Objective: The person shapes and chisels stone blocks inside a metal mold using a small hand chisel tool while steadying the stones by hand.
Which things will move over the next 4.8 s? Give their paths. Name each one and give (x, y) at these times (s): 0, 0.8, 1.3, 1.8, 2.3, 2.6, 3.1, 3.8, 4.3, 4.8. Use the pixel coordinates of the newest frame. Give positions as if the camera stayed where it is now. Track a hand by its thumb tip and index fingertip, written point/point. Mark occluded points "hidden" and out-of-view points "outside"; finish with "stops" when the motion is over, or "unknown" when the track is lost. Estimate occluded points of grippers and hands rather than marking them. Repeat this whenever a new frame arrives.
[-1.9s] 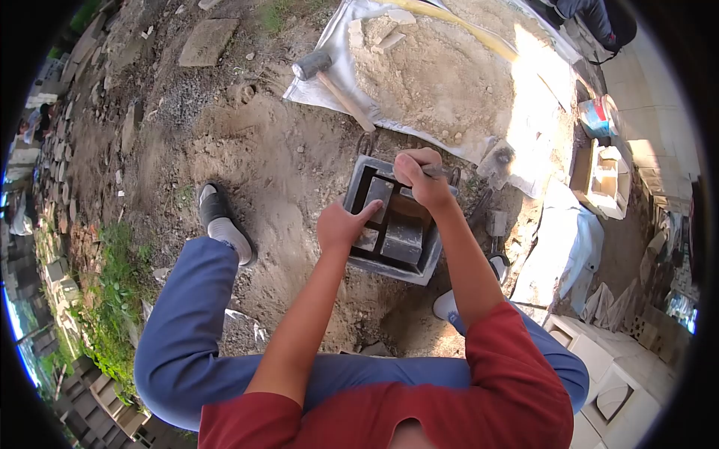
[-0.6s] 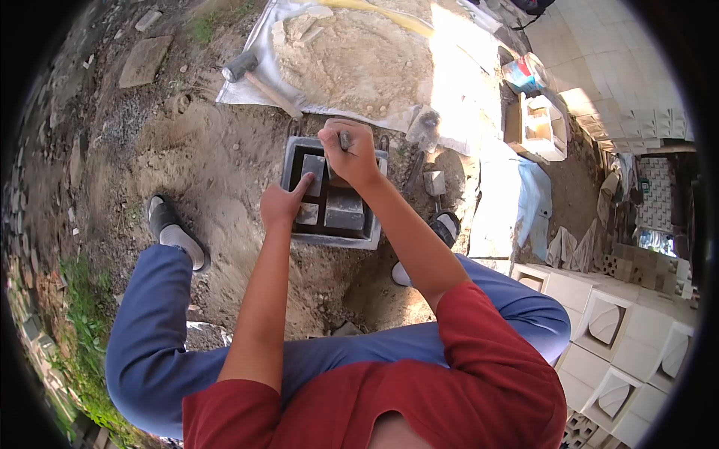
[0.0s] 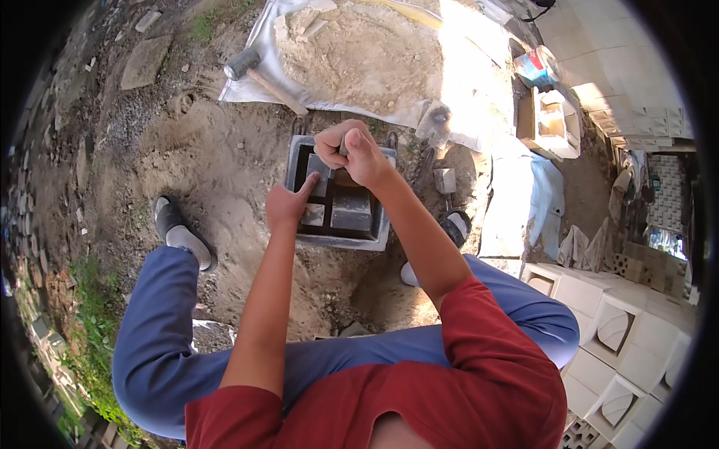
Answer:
small metal hand chisel: (343, 149) (354, 150) (346, 162) (343, 161) (339, 172) (323, 188) (314, 163) (278, 155) (285, 146) (292, 162)
left hand: (317, 178)/(292, 193) (319, 174)/(295, 189) (319, 178)/(297, 190) (317, 177)/(294, 191) (318, 178)/(293, 192) (317, 179)/(293, 192) (275, 192)/(285, 202) (270, 191)/(281, 203) (273, 192)/(281, 202) (267, 191)/(283, 204)
right hand: (357, 137)/(351, 159) (373, 116)/(362, 149) (339, 118)/(347, 152) (344, 135)/(349, 166) (351, 143)/(350, 173) (327, 155)/(336, 181) (386, 84)/(355, 148) (293, 111)/(298, 147) (288, 118)/(298, 152) (305, 138)/(307, 166)

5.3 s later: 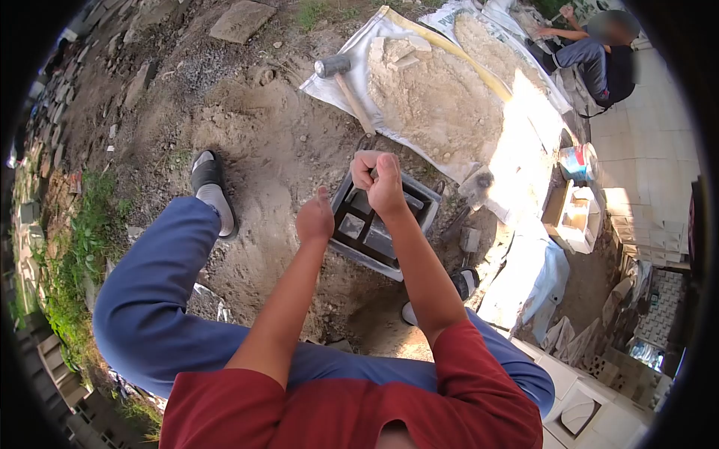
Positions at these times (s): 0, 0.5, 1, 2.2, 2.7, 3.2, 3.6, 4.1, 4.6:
small metal hand chisel: (373, 175) (380, 154) (361, 158) (361, 188) (371, 175) (373, 178) (373, 177) (377, 170) (379, 163)
right hand: (383, 156)/(374, 183) (418, 112)/(395, 151) (378, 117)/(374, 156) (371, 164)/(365, 194) (397, 146)/(378, 178) (392, 154)/(379, 184) (394, 152)/(378, 183) (404, 148)/(383, 175) (401, 142)/(383, 170)

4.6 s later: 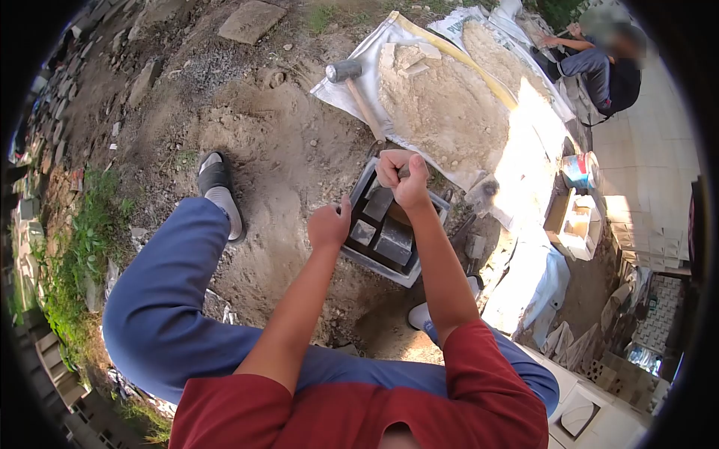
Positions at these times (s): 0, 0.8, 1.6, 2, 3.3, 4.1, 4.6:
small metal hand chisel: (399, 174) hidden (402, 186) (414, 188) (378, 212) (379, 241) (374, 226)
left hand: (347, 199)/(338, 217) (344, 196)/(337, 214) (338, 197)/(335, 213) (335, 197)/(333, 213) (316, 197)/(336, 207) stops

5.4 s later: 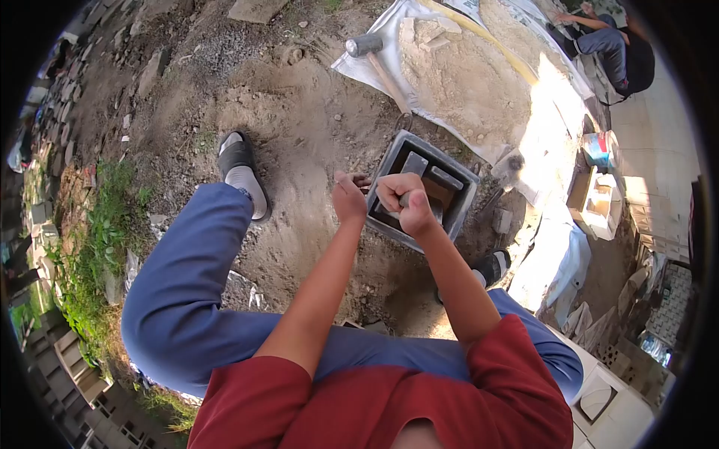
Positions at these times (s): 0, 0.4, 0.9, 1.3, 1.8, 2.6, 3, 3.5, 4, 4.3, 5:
small metal hand chisel: (402, 201) (411, 188) (412, 187) (410, 193) (409, 200) (501, 197) (498, 182) (453, 178) (429, 186) (424, 184) (437, 183)
left hand: (338, 170)/(364, 176) (337, 170)/(364, 176) (338, 175)/(365, 180) (339, 168)/(364, 175) (337, 172)/(363, 178) (380, 179)/(371, 181) (377, 175)/(371, 184) (372, 179)/(371, 191) stops
right hand: (420, 194)/(404, 205) (432, 175)/(411, 191) (434, 175)/(411, 194) (428, 186)/(409, 197) (426, 192)/(407, 203) (569, 220)/(505, 198) (533, 200)/(481, 189) (454, 186)/(449, 198) (415, 170)/(420, 190) (408, 166)/(416, 187) (424, 168)/(431, 193)

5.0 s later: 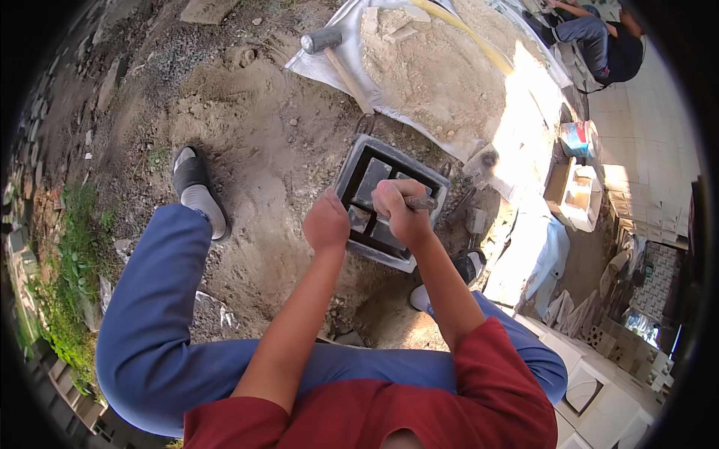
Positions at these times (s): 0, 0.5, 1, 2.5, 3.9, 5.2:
small metal hand chisel: (399, 203) (398, 206) (440, 228) (396, 244) (431, 259) (403, 236)
right hand: (383, 188)/(393, 213) (385, 191)/(393, 213) (452, 186)/(447, 222) (377, 239)/(386, 252) (461, 259)/(426, 256) (380, 219)/(382, 234)

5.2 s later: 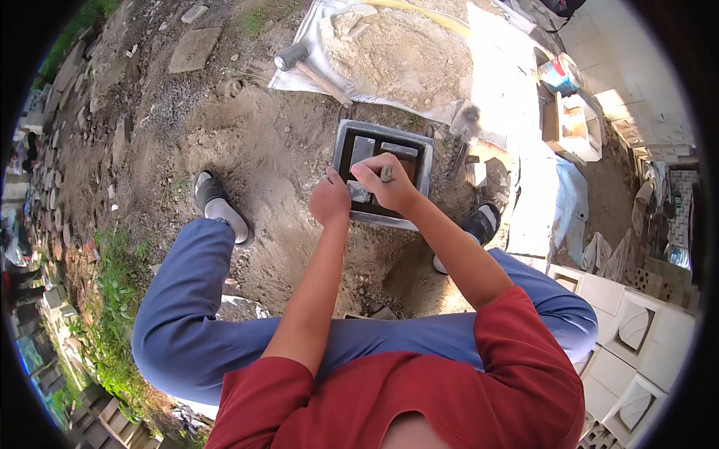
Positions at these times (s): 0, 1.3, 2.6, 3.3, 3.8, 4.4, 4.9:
small metal hand chisel: (380, 177) (372, 195) (362, 190) (349, 201) (365, 199) (377, 200) hidden
left hand: (331, 168)/(332, 185) (318, 170)/(325, 181) (287, 187)/(314, 178) (292, 184)/(316, 176) (294, 182)/(316, 177) (310, 173)/(318, 183) (311, 171)/(321, 184)
right hand: (353, 166)/(363, 182) (388, 188)/(394, 200) (357, 181)/(375, 194) (353, 198)/(363, 206) (368, 191)/(378, 199) (387, 190)/(396, 199) (404, 188)/(407, 202)

